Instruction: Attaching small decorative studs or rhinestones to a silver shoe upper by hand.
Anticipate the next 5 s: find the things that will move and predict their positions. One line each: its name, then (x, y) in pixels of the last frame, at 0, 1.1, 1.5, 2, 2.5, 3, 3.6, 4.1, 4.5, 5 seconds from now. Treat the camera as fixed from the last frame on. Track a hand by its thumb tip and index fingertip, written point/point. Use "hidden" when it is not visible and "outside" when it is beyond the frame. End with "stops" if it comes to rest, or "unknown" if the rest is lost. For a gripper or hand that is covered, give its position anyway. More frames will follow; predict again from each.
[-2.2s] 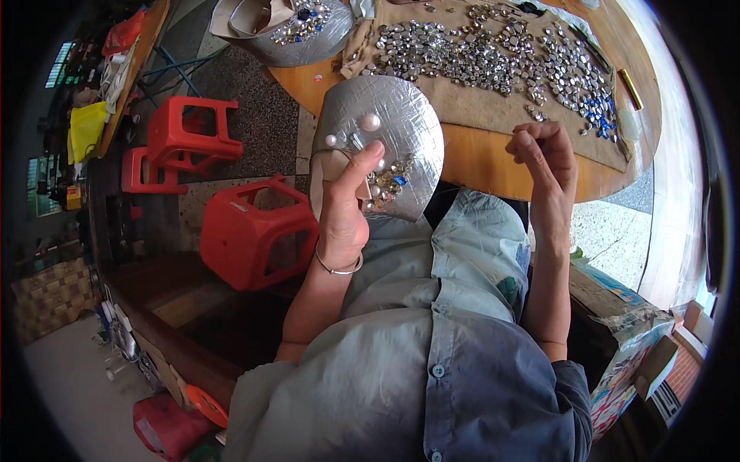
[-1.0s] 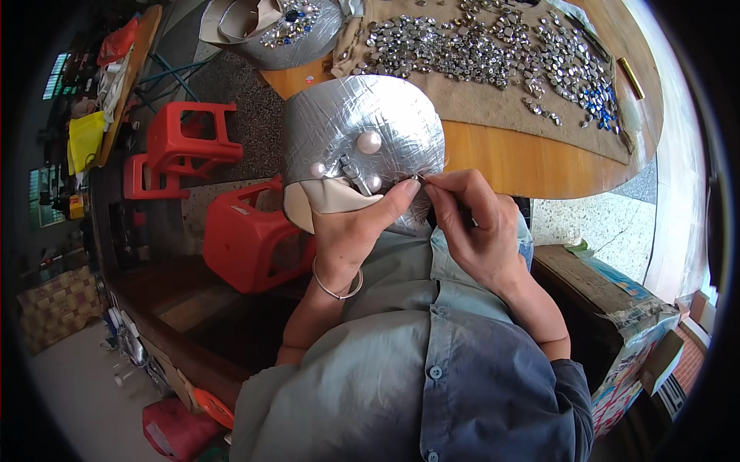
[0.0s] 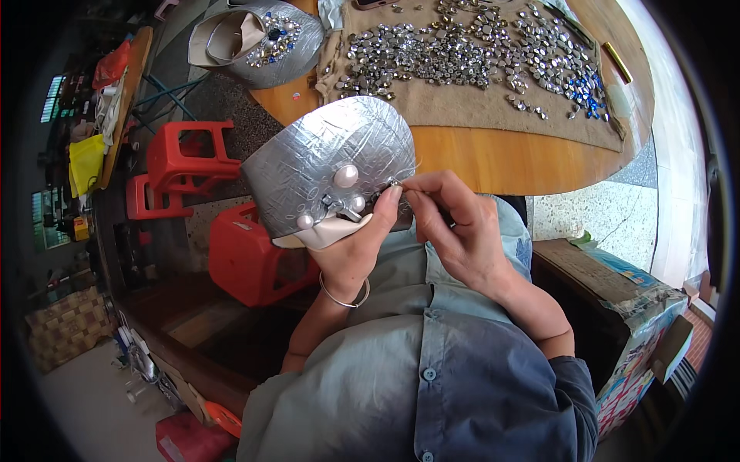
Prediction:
silver shoe upper with pearls and rhinestones: (338, 176) (302, 320) (134, 350) (115, 329) (193, 271) (262, 243) (300, 239) (266, 239) (299, 236) (320, 230)
sewing needle with thread: (401, 185) (417, 279) (654, 123) (554, 172) (332, 265) (310, 271) hidden hidden hidden hidden
left hand: (398, 186)/(359, 158) (381, 288)/(395, 287) (144, 381)/(121, 317) (104, 326)/(104, 317) (206, 297)/(186, 233) (274, 265)/(268, 215) (294, 259)/(298, 204) (303, 267)/(273, 206) (328, 267)/(305, 207) (341, 253)/(324, 198)
right hand: (418, 197)/(411, 191) (450, 265)/(448, 248) (682, 142)/(678, 120) unknown

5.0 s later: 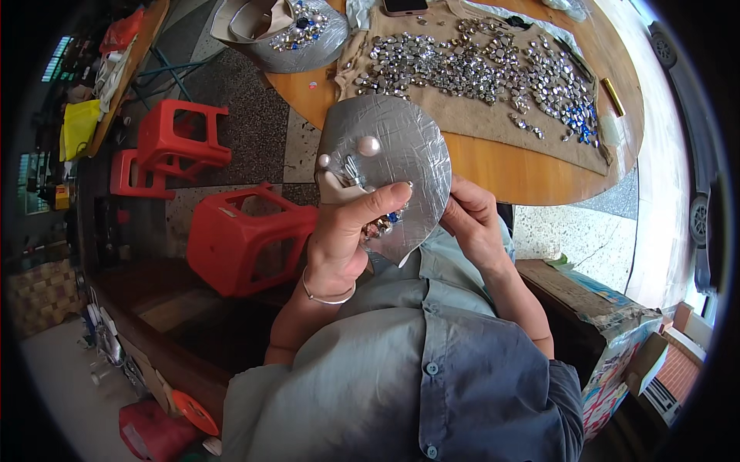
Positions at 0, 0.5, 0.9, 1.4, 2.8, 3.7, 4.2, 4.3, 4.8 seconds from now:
silver shoe upper with pearls and rhinestones: (384, 170) (389, 173) (394, 175) (388, 176) (179, 187) (458, 144) (463, 144) stops
left hand: (407, 189)/(388, 144) (416, 195)/(395, 147) (419, 196)/(398, 149) (417, 193)/(398, 152) (193, 176)/(178, 169) (478, 156)/(449, 121) (485, 158)/(456, 128) (489, 157)/(460, 124) (485, 154)/(455, 120)
right hand: (434, 197)/(416, 188) (442, 198)/(419, 188) (430, 207)/(420, 173) (427, 202)/(421, 162) (692, 232)/(696, 221) (623, 151)/(623, 147) (626, 145)/(628, 141) (626, 143)/(626, 138) (618, 131)/(617, 123)

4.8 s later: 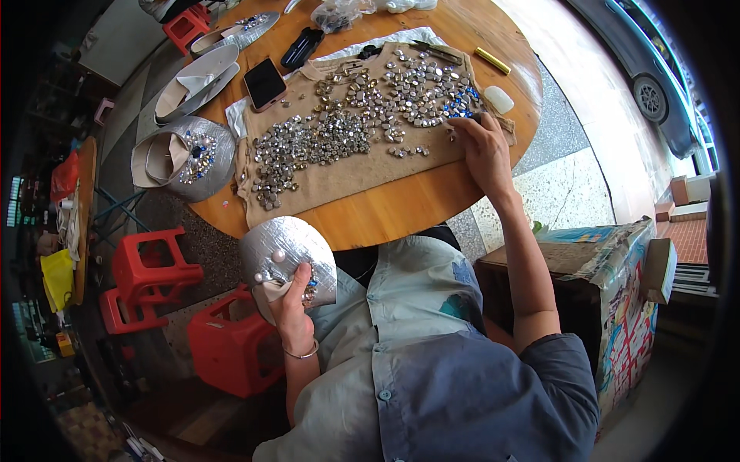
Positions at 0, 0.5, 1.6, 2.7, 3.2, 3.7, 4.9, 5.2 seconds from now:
silver shoe upper with pearls and rhinestones: (288, 262) hidden (280, 262) (278, 262) (248, 281) (226, 321) (244, 302) (238, 306)
sewing needle with thread: hidden hidden hidden hidden (337, 230) (261, 327) (296, 313) (304, 309)
small blue rhinestone: hidden hidden hidden (441, 130) (329, 227) (258, 326) hidden hidden
right hand: (460, 130)/(455, 123) (460, 141)/(460, 135) (453, 141)/(453, 135) (450, 137)/(450, 130) (354, 236)/(337, 223) (286, 334)/(262, 328) (289, 308)/(283, 306) (306, 300)/(302, 298)

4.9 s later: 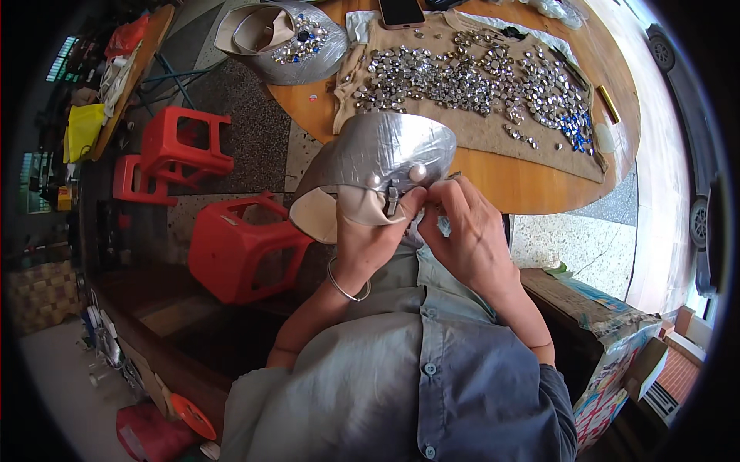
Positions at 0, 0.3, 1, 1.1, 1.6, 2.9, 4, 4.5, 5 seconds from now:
silver shoe upper with pearls and rhinestones: (379, 171) (366, 174) (354, 190) (351, 188) (330, 212) (320, 165) (338, 163) (348, 195) (372, 200)
sewing needle with thread: (451, 209) (457, 211) hidden hidden hidden hidden (396, 189) (419, 192) hidden
left hand: (418, 188)/(406, 167) (377, 175)/(365, 147) (378, 200)/(366, 168) (383, 209)/(366, 170) (364, 248)/(356, 191) (355, 192)/(315, 139) (385, 186)/(338, 142) (409, 201)/(394, 177) (394, 272)/(388, 179)
right hand: (436, 203)/(436, 196) (466, 201)/(463, 197) (448, 160)/(448, 156) (443, 158)/(444, 153) (394, 226)/(385, 220) (361, 277)/(356, 270) (411, 201)/(398, 189) (428, 192)/(423, 187) (419, 206)/(397, 193)

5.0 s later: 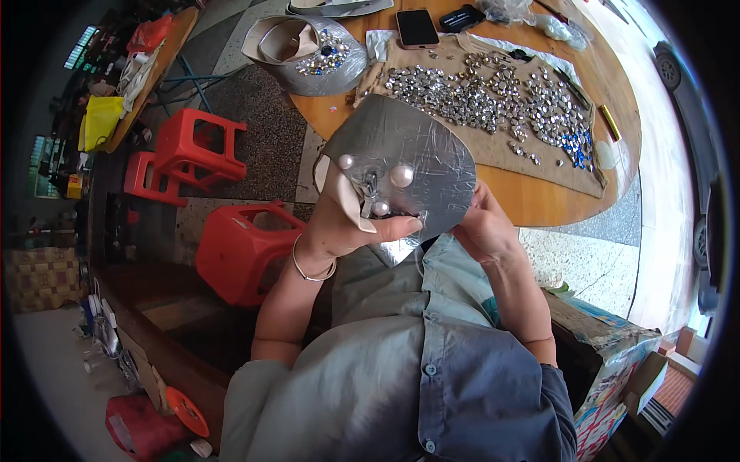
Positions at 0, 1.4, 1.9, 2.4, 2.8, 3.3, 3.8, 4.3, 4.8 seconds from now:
silver shoe upper with pearls and rhinestones: (397, 176) (268, 196) (322, 194) (327, 202) (330, 208) (332, 211) (342, 216) (316, 205) (262, 200)
small blue rhinestone: hidden hidden (354, 210) (358, 221) (354, 226) (354, 228) (363, 231) (346, 216) hidden
left hand: (413, 233)/(409, 162) (282, 202)/(276, 166) (338, 229)/(336, 167) (344, 233)/(339, 176) (337, 236)/(341, 179) (332, 238)/(341, 182) (345, 238)/(351, 191) (343, 221)/(335, 185) (281, 214)/(276, 204)
right hand: (432, 186)/(415, 175) (371, 222)/(364, 184) (383, 215)/(368, 201) (382, 224)/(370, 209) (395, 227)/(384, 215) (384, 236)/(376, 219) (381, 243)/(379, 212) (387, 211)/(379, 186) (592, 235)/(568, 217)

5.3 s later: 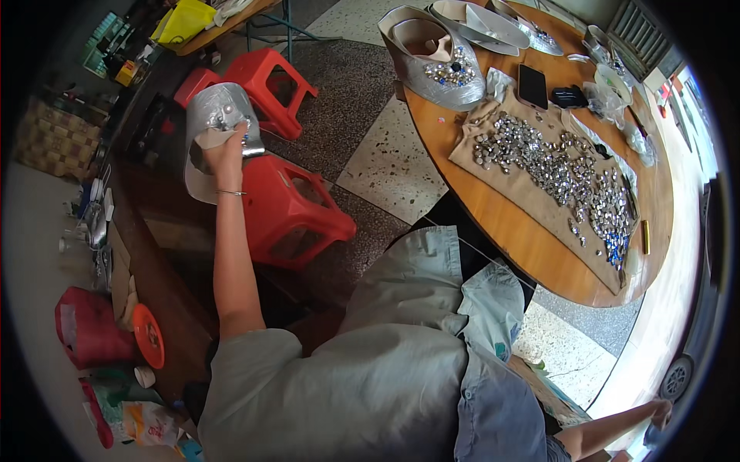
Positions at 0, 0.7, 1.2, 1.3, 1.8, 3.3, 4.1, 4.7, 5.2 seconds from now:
silver shoe upper with pearls and rhinestones: (220, 133) (522, 159) (520, 165) (519, 165) (511, 163) (515, 168) (538, 191) (542, 196) (530, 221)
sewing needle with thread: (659, 407) (541, 181) (541, 186) (540, 186) (535, 191) (540, 201) (568, 219) (564, 217) hidden
small blue rhinestone: hidden (542, 172) (541, 179) (540, 178) (538, 182) (541, 193) (559, 201) (571, 207) hidden
left hand: (253, 130)/(241, 123) (537, 174)/(526, 147) (536, 179)/(525, 153) (535, 180)/(525, 154) (536, 183)/(526, 162) (537, 195)/(535, 173) (565, 207)/(564, 193) (561, 217)/(563, 201) (560, 234)/(564, 212)

